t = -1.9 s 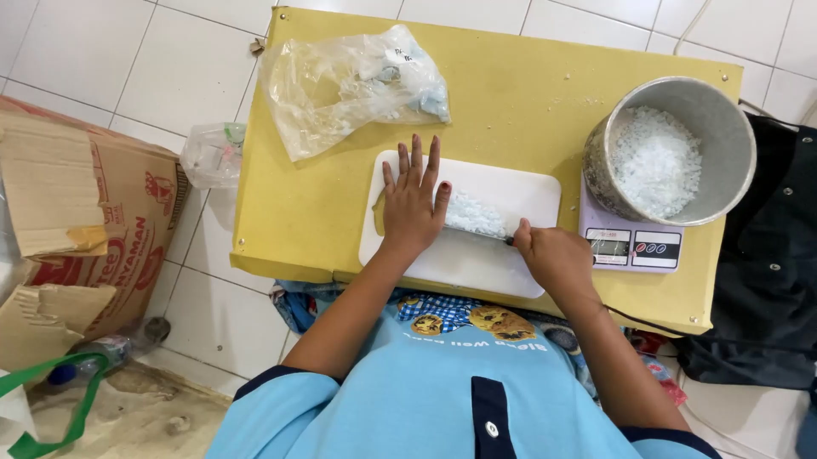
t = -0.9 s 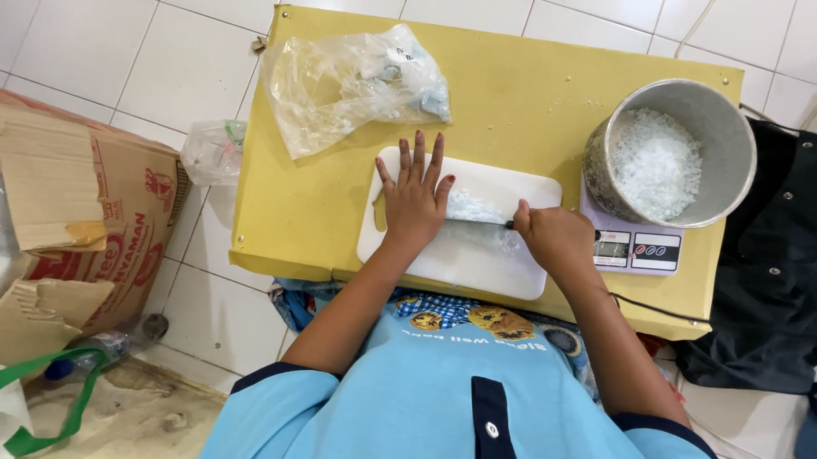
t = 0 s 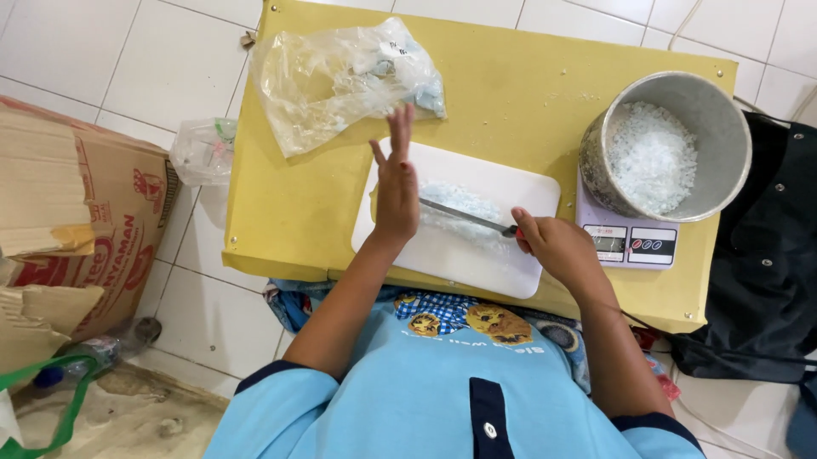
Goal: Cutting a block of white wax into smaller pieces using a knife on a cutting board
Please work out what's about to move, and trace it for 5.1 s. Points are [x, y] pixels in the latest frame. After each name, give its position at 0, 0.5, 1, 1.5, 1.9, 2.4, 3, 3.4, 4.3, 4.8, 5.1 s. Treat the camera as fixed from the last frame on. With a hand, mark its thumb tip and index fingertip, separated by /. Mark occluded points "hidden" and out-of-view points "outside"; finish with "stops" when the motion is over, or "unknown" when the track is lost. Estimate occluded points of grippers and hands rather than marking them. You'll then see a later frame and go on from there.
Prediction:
knife with red and black handle: [492, 226] [455, 258] [459, 251] [489, 189] [486, 194] [494, 205] [492, 214] [492, 213] [478, 218] stops
left hand: [406, 165]/[402, 108] [343, 193]/[330, 156] [353, 197]/[337, 161] [362, 192]/[345, 151] [350, 196]/[336, 157] [357, 201]/[343, 157] [357, 203]/[347, 154] [425, 180]/[407, 121] [449, 157]/[437, 117] [452, 157]/[442, 113] [453, 163]/[442, 118]
right hand: [520, 211]/[526, 258] [473, 270]/[479, 282] [481, 264]/[482, 286] [511, 205]/[519, 197] [518, 199]/[519, 199] [531, 212]/[528, 213] [517, 235]/[521, 227] [513, 230]/[524, 229] [489, 232]/[507, 234] [489, 230]/[506, 230] [488, 236]/[507, 238]

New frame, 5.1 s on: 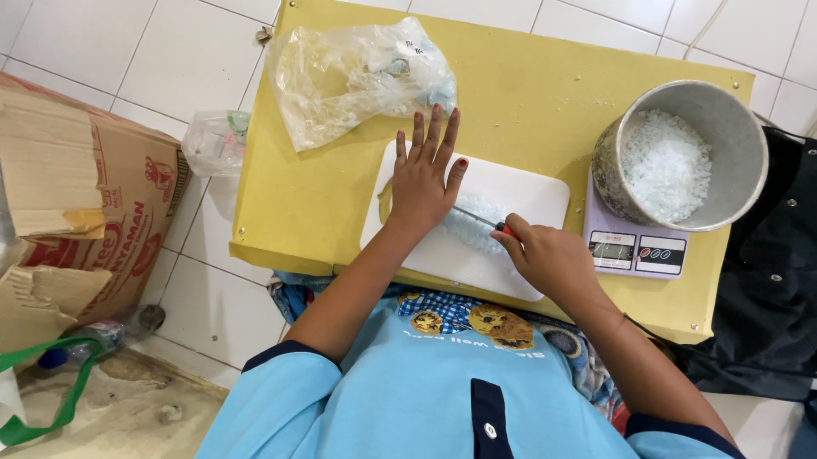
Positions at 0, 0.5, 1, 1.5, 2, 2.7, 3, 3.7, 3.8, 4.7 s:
left hand: [465, 161]/[457, 115] [469, 159]/[455, 113] [468, 154]/[456, 107] [466, 157]/[453, 111] [461, 154]/[451, 111] [464, 160]/[451, 114] [459, 163]/[446, 117] [456, 156]/[444, 111] [458, 157]/[445, 111] [450, 151]/[440, 108]

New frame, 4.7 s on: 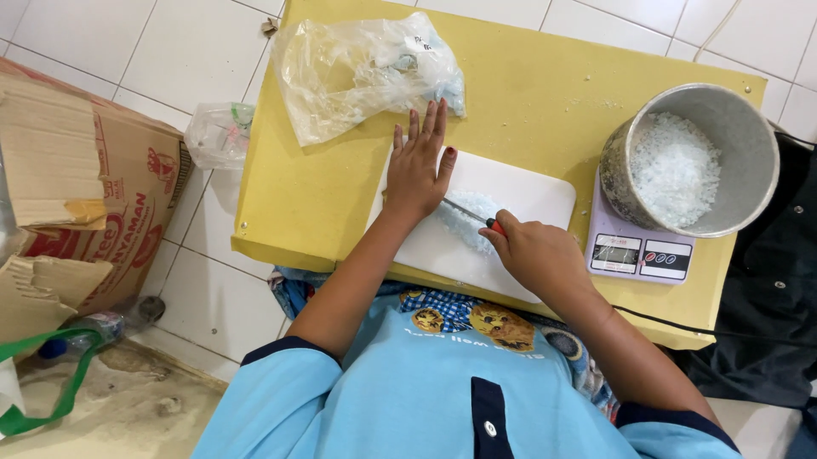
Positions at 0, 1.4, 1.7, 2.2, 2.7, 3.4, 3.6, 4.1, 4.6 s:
left hand: [455, 150]/[446, 106] [471, 151]/[463, 103] unknown

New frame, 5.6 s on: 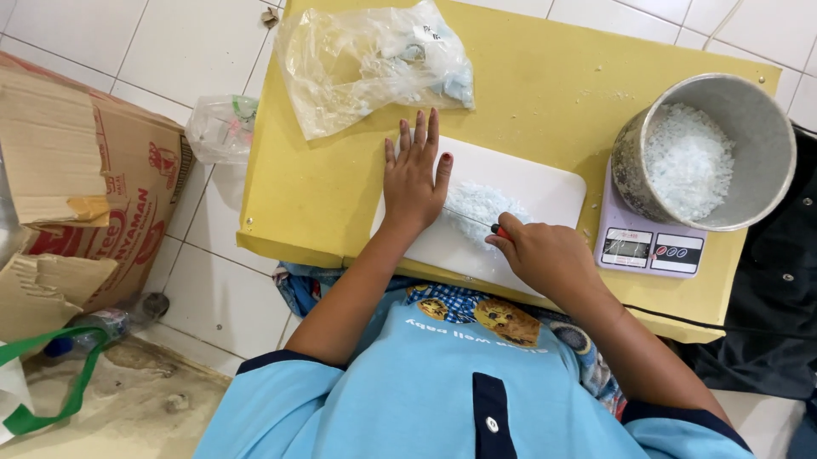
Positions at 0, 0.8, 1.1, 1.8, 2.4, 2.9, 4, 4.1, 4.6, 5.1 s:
knife with red and black handle: [484, 224] [485, 223] [486, 228] [499, 257] [514, 234] [510, 239] [506, 246] [506, 242] [502, 249] [507, 267]
left hand: [451, 157]/[435, 114] [452, 156]/[436, 114] [457, 159]/[440, 114] [473, 195]/[466, 147] [493, 180]/[485, 131] [483, 176]/[473, 130] [491, 185]/[482, 133] [489, 181]/[480, 129] [494, 185]/[486, 131] [479, 209]/[477, 158]
right hand: [496, 237]/[510, 237] [496, 235]/[514, 236] [493, 240]/[510, 241] [510, 273]/[525, 270] [525, 248]/[538, 244] [520, 252]/[535, 252] [511, 260]/[526, 262] [512, 257]/[530, 259] [507, 264]/[522, 266] [515, 284]/[527, 278]

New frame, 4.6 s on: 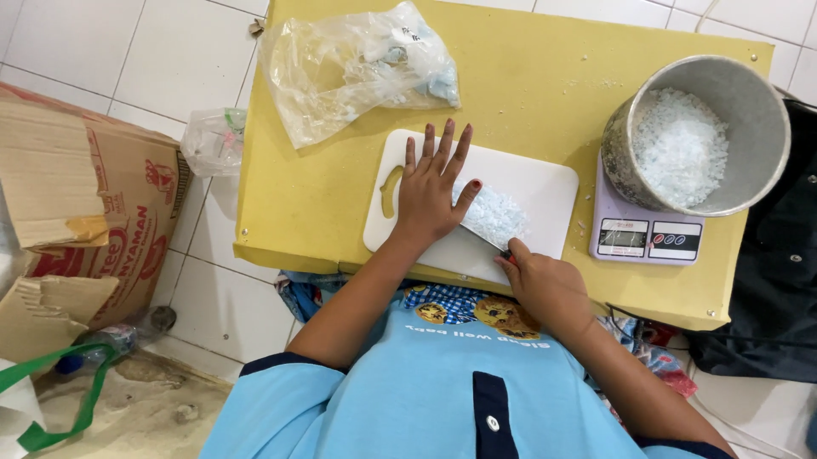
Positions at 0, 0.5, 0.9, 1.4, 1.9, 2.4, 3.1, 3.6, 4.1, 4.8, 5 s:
knife with red and black handle: [494, 247] [500, 266] [522, 235] [522, 229] [526, 231] [514, 236] [509, 229] [519, 231] [517, 220] [510, 215] [522, 222]
pile of chopped bluish-white wax: [492, 218] [492, 218] [490, 216] [474, 214] [482, 218] [475, 213] [489, 220] stops
left hand: [482, 184]/[472, 131] [468, 209]/[462, 159] [468, 198]/[472, 137] [425, 176]/[410, 132] [377, 173]/[379, 132] [384, 172]/[390, 121] [477, 179]/[467, 132] [491, 181]/[480, 132] [486, 168]/[476, 120] [472, 158]/[461, 115] [491, 163]/[482, 118]
right hand: [500, 262]/[516, 263] [510, 282]/[522, 275] [532, 253]/[547, 252] [529, 249]/[544, 246] [541, 249]/[551, 240] [536, 249]/[546, 243] [527, 239]/[536, 234] [538, 245]/[545, 237] [533, 231]/[543, 222] [527, 227]/[537, 220] [538, 235]/[548, 228]

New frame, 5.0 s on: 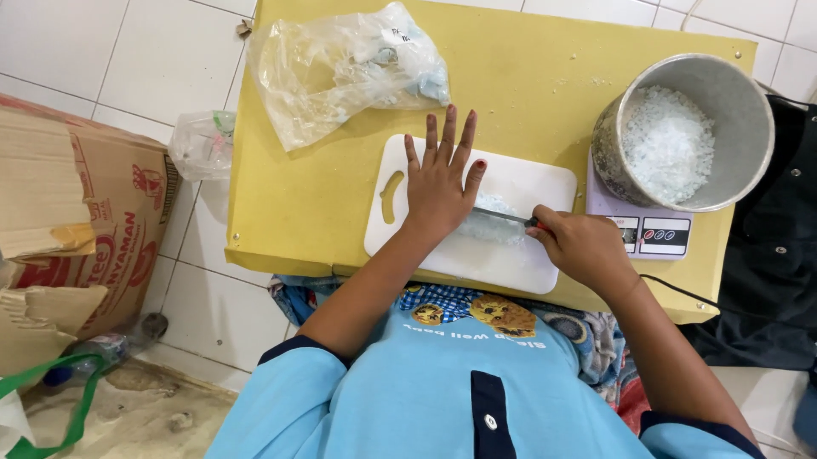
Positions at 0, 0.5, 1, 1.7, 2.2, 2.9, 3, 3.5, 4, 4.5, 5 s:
knife with red and black handle: [516, 219] [521, 215] [511, 190] [511, 192] [505, 211] [505, 205] [505, 205] [504, 200] [500, 205] stops
left hand: [484, 162]/[474, 116] [487, 156]/[480, 106] [476, 133]/[463, 85] [482, 140]/[477, 96] [475, 152]/[465, 106] [472, 147]/[455, 106] [471, 147]/[454, 106] [468, 145]/[451, 104] [466, 141]/[449, 100] [468, 145]/[452, 102] [464, 147]/[449, 106]
right hand: [532, 232]/[542, 225] [536, 228]/[550, 225] [525, 197]/[547, 203] [529, 203]/[543, 199] [522, 219]/[535, 217] [522, 217]/[530, 209] [522, 217]/[528, 209] [522, 211]/[527, 203] [516, 219]/[525, 213] [521, 214]/[527, 218] [520, 214]/[537, 224]

